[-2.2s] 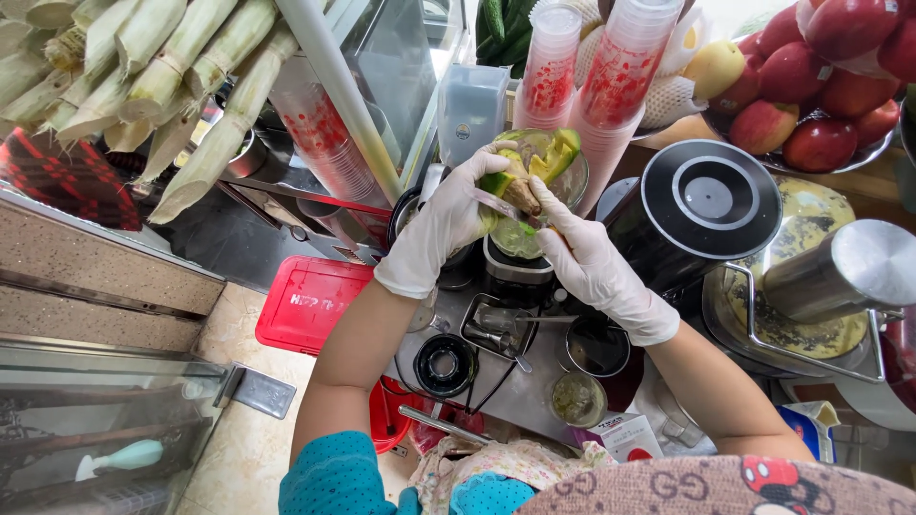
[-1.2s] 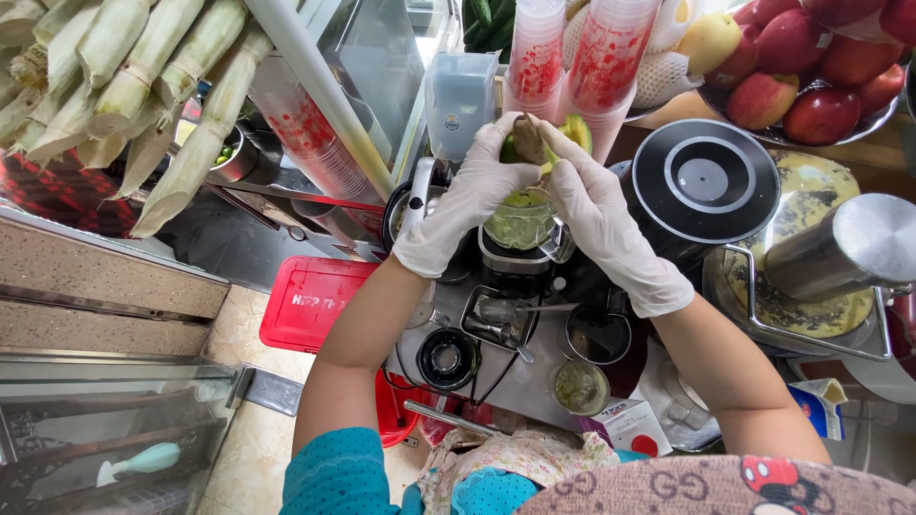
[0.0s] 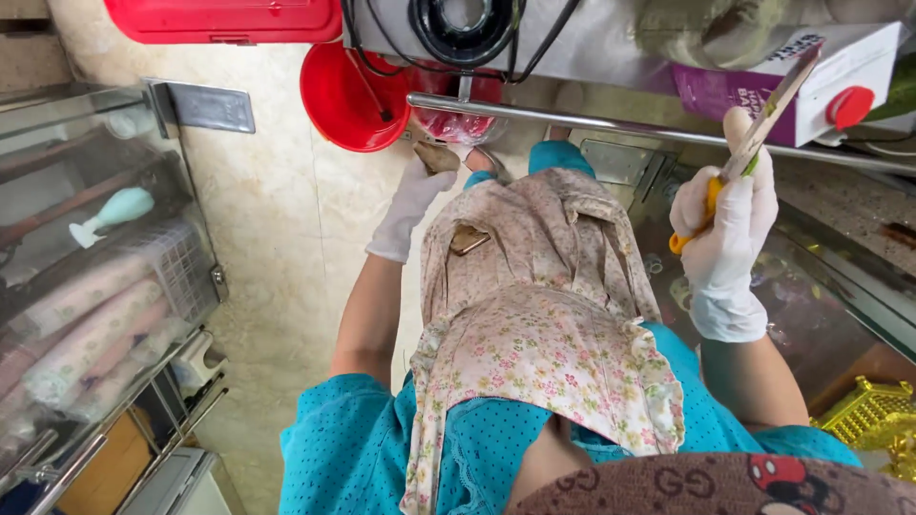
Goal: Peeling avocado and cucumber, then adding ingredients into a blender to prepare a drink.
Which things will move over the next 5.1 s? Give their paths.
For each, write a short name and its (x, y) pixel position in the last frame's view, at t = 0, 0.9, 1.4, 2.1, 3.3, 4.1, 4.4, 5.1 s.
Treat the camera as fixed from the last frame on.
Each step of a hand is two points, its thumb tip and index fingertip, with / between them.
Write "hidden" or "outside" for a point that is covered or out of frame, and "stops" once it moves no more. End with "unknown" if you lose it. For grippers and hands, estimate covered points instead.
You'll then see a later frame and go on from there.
yellow-handled knife: (747, 149) (781, 153) (862, 201) (796, 153) (655, 190) (623, 197) (617, 190) (724, 138)
long green avocado: (902, 97) (768, 131) (836, 175) (735, 251) (577, 81) (625, 157) (624, 158) (630, 184)
left hand: (453, 179)/(448, 157) (673, 189)/(655, 169) (703, 213)/(700, 180) (754, 136)/(750, 108) (554, 82)/(517, 18) (611, 208)/(625, 116) (616, 212)/(625, 114) (632, 232)/(649, 135)
right hand: (745, 185)/(738, 124) (751, 122)/(781, 141) (811, 183)/(822, 180) (744, 253)/(750, 112) (622, 195)/(666, 111) (654, 236)/(698, 121) (653, 228)/(689, 116) (634, 188)/(715, 82)

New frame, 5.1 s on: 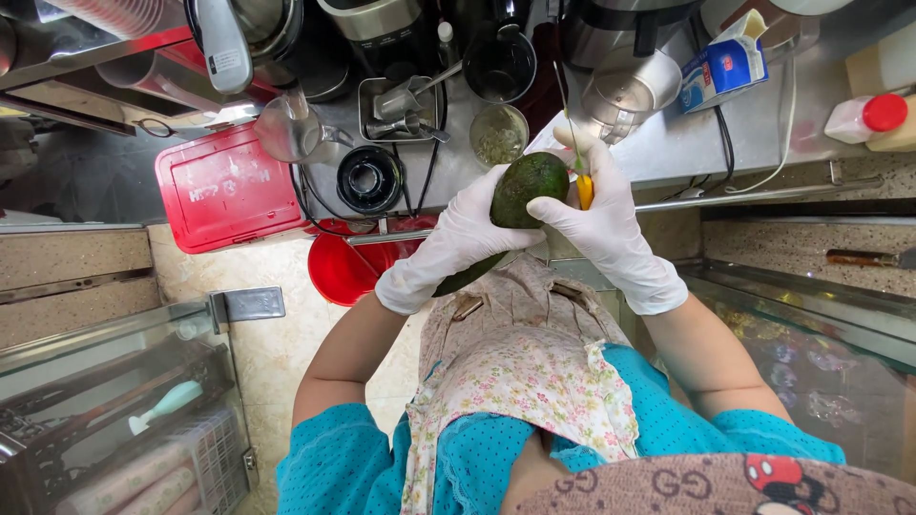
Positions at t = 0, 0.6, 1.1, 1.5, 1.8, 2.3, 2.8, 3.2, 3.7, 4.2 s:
yellow-handled knife: (580, 162) (549, 194) (617, 153) (650, 162) (558, 194) (601, 201) (798, 235) (729, 232) (784, 181) (651, 170)
long green avocado: (518, 200) (458, 143) (504, 180) (491, 192) (513, 189) (582, 190) (651, 206) (649, 241) (643, 174) (653, 169)
short avocado chunk: hidden hidden hidden hidden hidden hidden hidden (748, 187) (730, 177) (616, 200)
left hand: (540, 240)/(533, 173) (446, 129)/(426, 110) (391, 193)/(450, 198) (473, 241)/(508, 216) (497, 250)/(517, 193) (546, 262)/(549, 193) (611, 275)/(641, 218) (640, 277)/(657, 234) (643, 218)/(613, 173) (609, 226)/(613, 166)
right hand: (533, 209)/(560, 130) (526, 215)/(517, 207) (605, 196)/(585, 188) (648, 161)/(615, 131) (571, 201)/(552, 159) (610, 197)/(585, 184) (739, 236)/(780, 190) (800, 162)/(752, 170) (758, 175)/(752, 166) (664, 222)/(651, 178)

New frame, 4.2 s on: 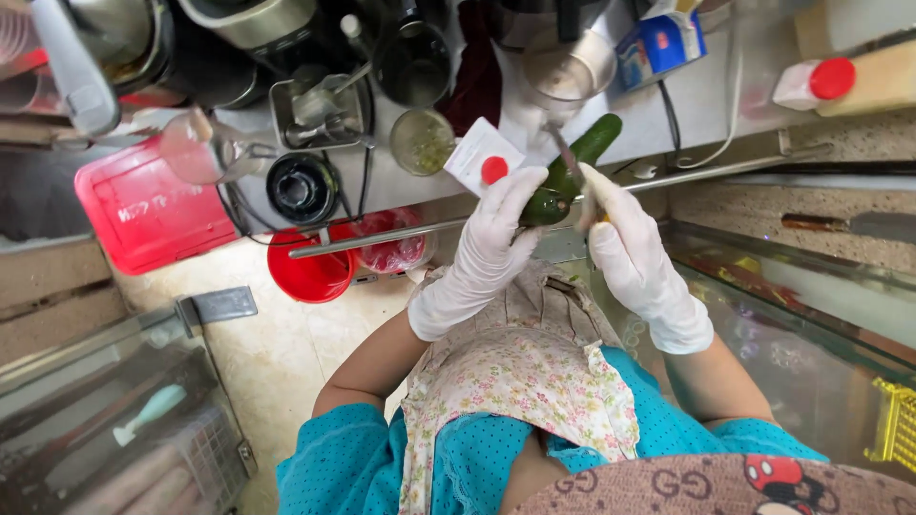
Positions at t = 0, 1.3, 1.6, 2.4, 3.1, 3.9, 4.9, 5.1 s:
yellow-handled knife: (575, 172) (376, 248) (361, 251) (298, 263) (317, 246) (340, 225) (383, 241) (393, 247)
short avocado chunk: (544, 202) (297, 295) (304, 285) (311, 257) (315, 257) (326, 256) (319, 356) (290, 315)
strip of avocado peel: hidden hidden hidden hidden hidden (331, 223) (375, 231) hidden
left hand: (541, 226)/(537, 168) (285, 304)/(289, 283) (289, 296)/(292, 271) (313, 266)/(305, 250) (311, 273)/(294, 244) (320, 268)/(314, 233) (302, 351)/(311, 332) (270, 313)/(280, 287)
right hand: (589, 227)/(576, 179) (369, 243)/(375, 232) (350, 266)/(344, 238) (330, 276)/(319, 253) (332, 244)/(321, 241) (356, 227)/(346, 226) (392, 246)/(391, 230) (403, 254)/(398, 217)

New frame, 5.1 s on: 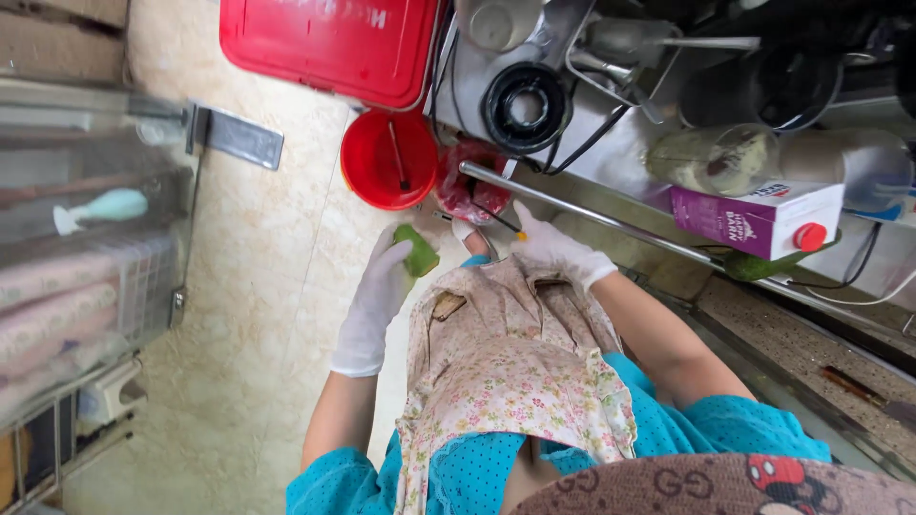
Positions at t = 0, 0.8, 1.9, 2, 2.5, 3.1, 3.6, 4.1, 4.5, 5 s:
yellow-handled knife: (510, 227) (805, 246) outside (844, 233) (508, 160) (604, 36) (614, 40) stops
maroon cloth: hidden (802, 139) (911, 132) (852, 157) (518, 204) (576, 159) (561, 152) stops
purple and white milk carton: (756, 217) (756, 217) (756, 217) (756, 217) (756, 217) (756, 217) (756, 217) (697, 190) (679, 212) (679, 212)
left hand: (405, 241)/(413, 217) outside (662, 162)/(681, 125) (647, 155)/(666, 127) (559, 209)/(567, 189) (573, 161)/(559, 121) (585, 185)/(596, 138) (664, 232)/(687, 183) (576, 99)/(593, 66) (549, 40)/(560, 33)
right hand: (515, 240)/(522, 201) (783, 261)/(812, 223) (911, 257)/(861, 199) (850, 307)/(788, 239) (553, 238)/(574, 181) (649, 64)/(647, 48) (725, 105)/(746, 89) (707, 209)/(737, 210) (767, 210)/(741, 226) (724, 218)/(769, 195)

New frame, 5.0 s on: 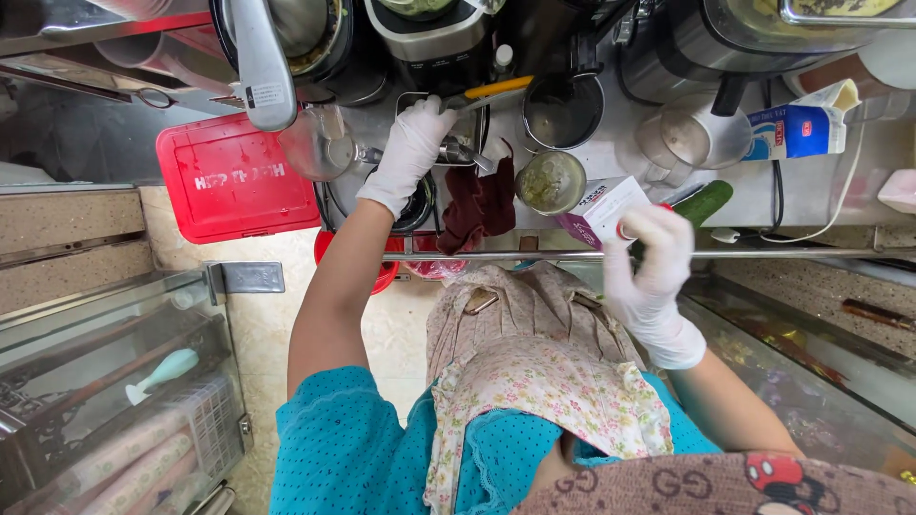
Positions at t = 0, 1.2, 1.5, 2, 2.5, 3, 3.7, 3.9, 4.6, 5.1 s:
purple and white milk carton: (604, 215) (604, 215) (604, 215) (604, 215) (629, 214) (691, 223) (789, 237) (809, 239) (791, 238) (677, 216)
small clear measuring cup: hidden (430, 167) (451, 200) (515, 238) (581, 256) (625, 254) (644, 249) (644, 247) (645, 247) (606, 232)
left hand: (442, 127)/(448, 118) (429, 195)/(420, 188) (420, 209)/(418, 200) (529, 264)/(516, 212) (587, 279)/(568, 234) (622, 280)/(615, 219) (655, 286)/(640, 211) (656, 285)/(642, 210) (654, 283)/(642, 209) (627, 268)/(610, 203)
right hand: (609, 235)/(626, 211) outside outside (658, 262)/(723, 216) (599, 236)/(664, 214) (655, 239)/(744, 239) (711, 240)/(782, 255) (719, 241)/(783, 257) (737, 248)/(770, 250) (640, 233)/(718, 220)

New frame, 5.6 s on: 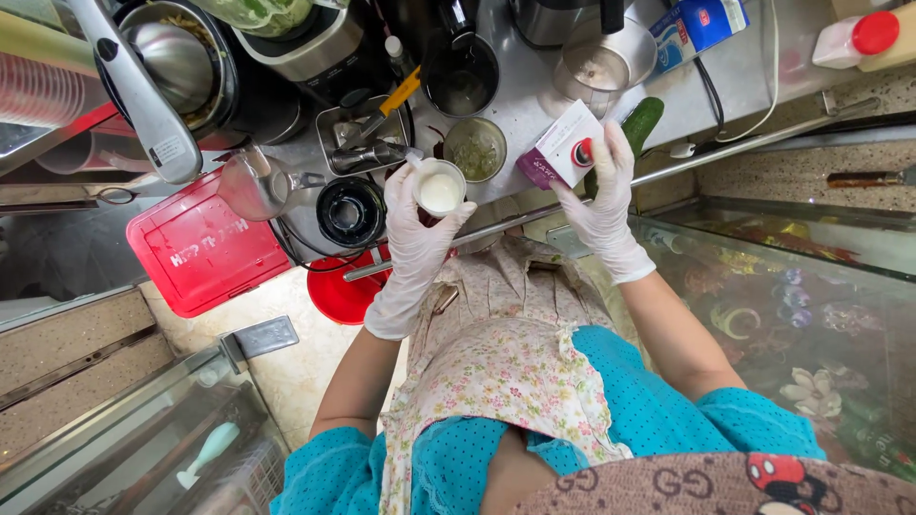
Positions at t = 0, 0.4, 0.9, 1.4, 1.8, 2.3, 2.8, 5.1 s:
purple and white milk carton: (564, 147) (545, 191) stops
small clear measuring cup: (438, 189) (406, 180) (379, 173) (378, 160) (410, 133) (417, 133) (424, 136) (53, 77)
black plastic pitcher: (461, 76) (461, 76) (461, 76) (470, 110) (485, 112) (486, 113) (476, 114) (399, 74)
left hand: (473, 210)/(430, 167) (443, 194)/(396, 160) (408, 187)/(356, 153) (404, 172)/(356, 138) (430, 148)/(386, 112) (425, 154)/(392, 116) (431, 158)/(400, 117) (146, 79)/outside
right hand: (553, 190)/(605, 139) (578, 175)/(585, 139) (487, 137)/(466, 127) (530, 94)/(492, 94) (515, 159)/(503, 137) (529, 144)/(514, 124) (520, 137)/(518, 119) (486, 130)/(468, 107)

